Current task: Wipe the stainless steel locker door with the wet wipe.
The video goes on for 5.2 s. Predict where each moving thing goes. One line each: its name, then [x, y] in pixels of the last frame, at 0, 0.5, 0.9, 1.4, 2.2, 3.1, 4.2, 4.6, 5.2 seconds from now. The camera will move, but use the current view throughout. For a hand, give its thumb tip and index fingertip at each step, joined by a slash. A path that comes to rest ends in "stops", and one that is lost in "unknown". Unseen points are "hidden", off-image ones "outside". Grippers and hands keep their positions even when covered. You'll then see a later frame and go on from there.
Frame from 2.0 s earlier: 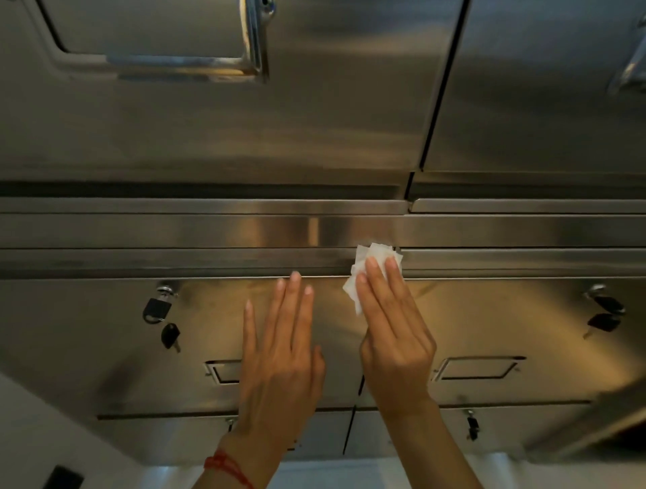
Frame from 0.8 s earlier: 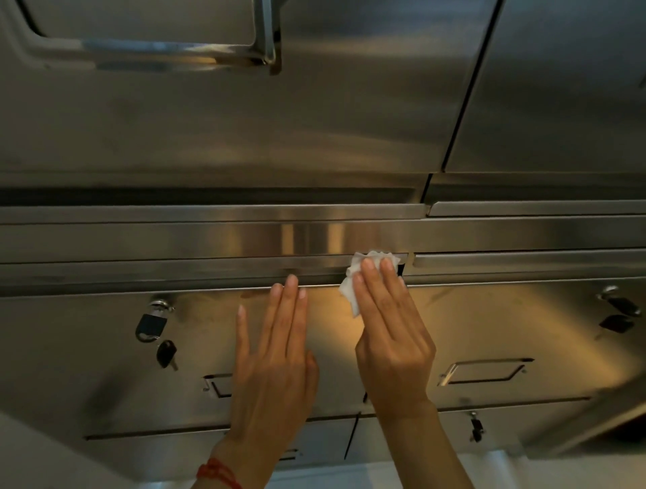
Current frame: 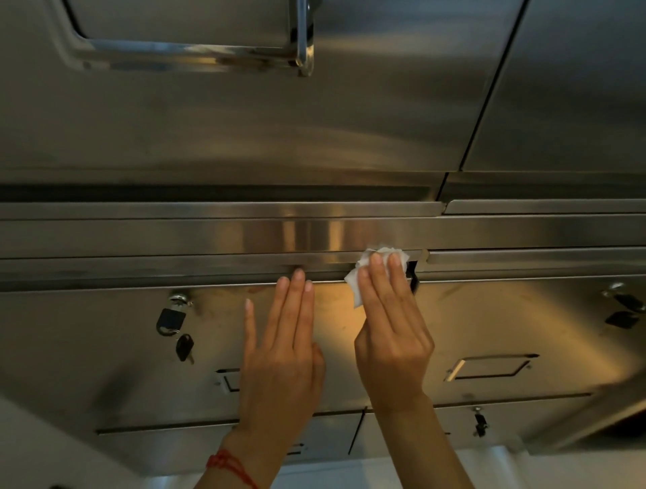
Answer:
white wet wipe: [376, 269] [378, 271] [380, 271] [388, 269] [353, 271] [319, 274] [322, 272] [358, 271] [399, 269]
left hand: [309, 338]/[302, 280] [323, 332]/[303, 280] [320, 332]/[302, 282] [320, 333]/[303, 284] [285, 336]/[272, 286] [273, 338]/[265, 289] [267, 339]/[263, 288] [271, 337]/[264, 287] [275, 337]/[263, 286]
right hand: [378, 288]/[369, 264] [382, 285]/[370, 265] [386, 287]/[374, 266] [395, 290]/[383, 264] [361, 289]/[349, 264] [332, 290]/[318, 265] [331, 292]/[318, 265] [370, 290]/[354, 262] [401, 295]/[396, 263]

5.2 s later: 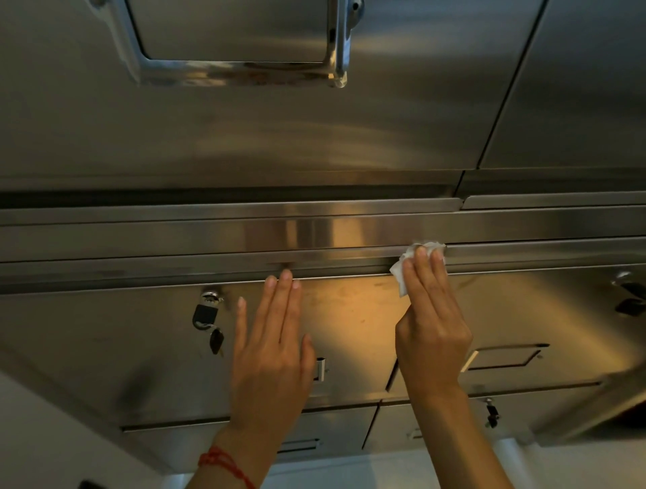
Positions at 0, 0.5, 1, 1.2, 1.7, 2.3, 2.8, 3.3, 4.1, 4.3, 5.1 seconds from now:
white wet wipe: [417, 263] [362, 267] [314, 270] [293, 269] [257, 272] [247, 273] [229, 273] [247, 271] [232, 274] [254, 271] [229, 273]
left hand: [302, 330]/[289, 282] [299, 335]/[289, 285] [267, 334]/[257, 283] [246, 334]/[235, 282] [207, 335]/[193, 287] [203, 335]/[194, 286] [206, 335]/[195, 287] [204, 333]/[193, 287] [188, 337]/[177, 289] [187, 338]/[176, 288] [175, 340]/[163, 291]
right hand: [419, 287]/[414, 257] [374, 290]/[359, 262] [319, 290]/[308, 263] [295, 292]/[285, 263] [262, 294]/[248, 266] [245, 295]/[238, 268] [225, 292]/[224, 269] [243, 289]/[241, 269] [233, 294]/[229, 267] [247, 292]/[245, 266] [231, 293]/[224, 267]

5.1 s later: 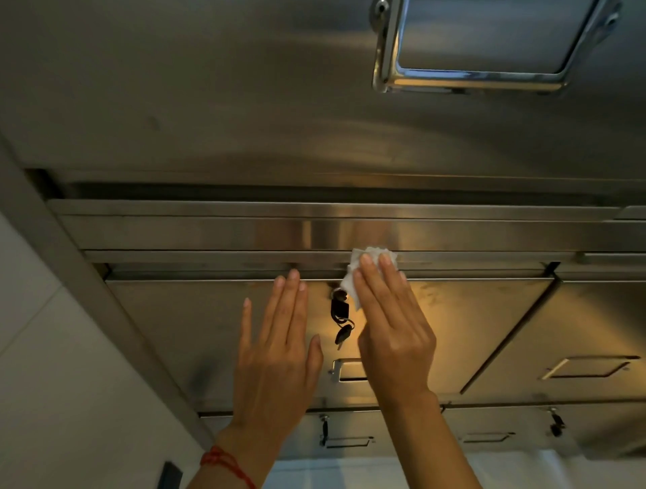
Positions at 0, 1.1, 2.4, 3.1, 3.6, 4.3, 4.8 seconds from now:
white wet wipe: [368, 270] [399, 269] [275, 271] [358, 268] [275, 267] [310, 268] [315, 268]
left hand: [313, 332]/[296, 284] [314, 328]/[298, 282] [253, 330]/[237, 283] stops
right hand: [370, 290]/[364, 264] [393, 291]/[393, 265] [288, 290]/[272, 265] [355, 296]/[349, 262] [279, 287]/[267, 263] [313, 288]/[303, 263] [319, 286]/[304, 263]

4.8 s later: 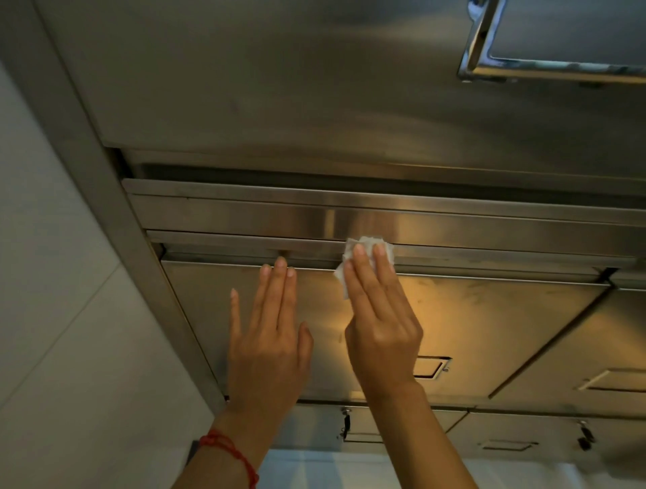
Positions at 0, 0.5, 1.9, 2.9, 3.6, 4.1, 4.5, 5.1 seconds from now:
white wet wipe: [364, 260] [393, 263] [332, 258] [252, 254] [240, 253] [256, 254] [249, 253] [239, 252]
left hand: [300, 319]/[284, 271] [300, 320]/[283, 271] [276, 319]/[262, 266] [221, 313]/[209, 266] stops
right hand: [367, 278]/[353, 255] [393, 283]/[386, 257] [337, 282]/[323, 253] [252, 271]/[244, 250] [247, 270]/[230, 249] [262, 267]/[248, 252] [261, 267]/[242, 252] [252, 263]/[233, 251]

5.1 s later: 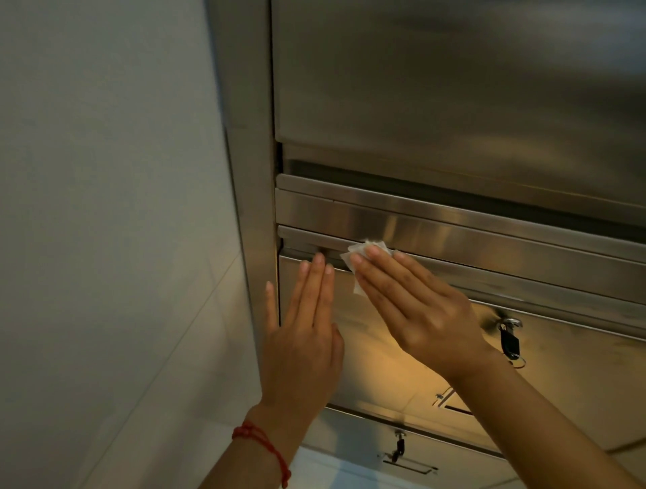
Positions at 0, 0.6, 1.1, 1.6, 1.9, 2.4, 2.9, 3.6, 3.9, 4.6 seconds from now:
white wet wipe: [366, 262] [351, 259] [420, 275] [427, 278] [427, 276] [451, 283] [456, 285] [461, 285] [482, 290] [520, 305]
left hand: [329, 319]/[322, 266] [327, 324]/[323, 268] [325, 323]/[322, 266] [324, 321]/[322, 266] [335, 326]/[326, 268] [374, 320]/[364, 267] [372, 328]/[364, 274] [383, 334]/[365, 279] [381, 336]/[364, 280] [394, 354]/[384, 286]
right hand: [381, 277]/[358, 259] [362, 278]/[341, 253] [434, 289]/[410, 267] [440, 291]/[415, 269] [445, 293]/[419, 268] [458, 298]/[439, 274] [462, 299]/[442, 276] [466, 302]/[450, 277] [487, 306]/[472, 281] [518, 326]/[513, 296]

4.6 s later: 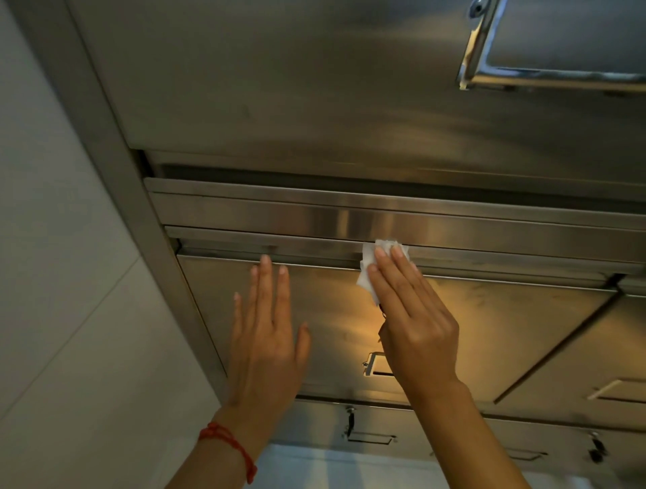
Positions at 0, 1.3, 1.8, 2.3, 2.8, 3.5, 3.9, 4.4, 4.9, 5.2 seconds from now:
white wet wipe: [385, 266] outside hidden hidden hidden hidden hidden hidden hidden hidden
left hand: [300, 329]/[278, 269] [571, 368]/[570, 286] outside unknown
right hand: [386, 285]/[378, 260] outside unknown

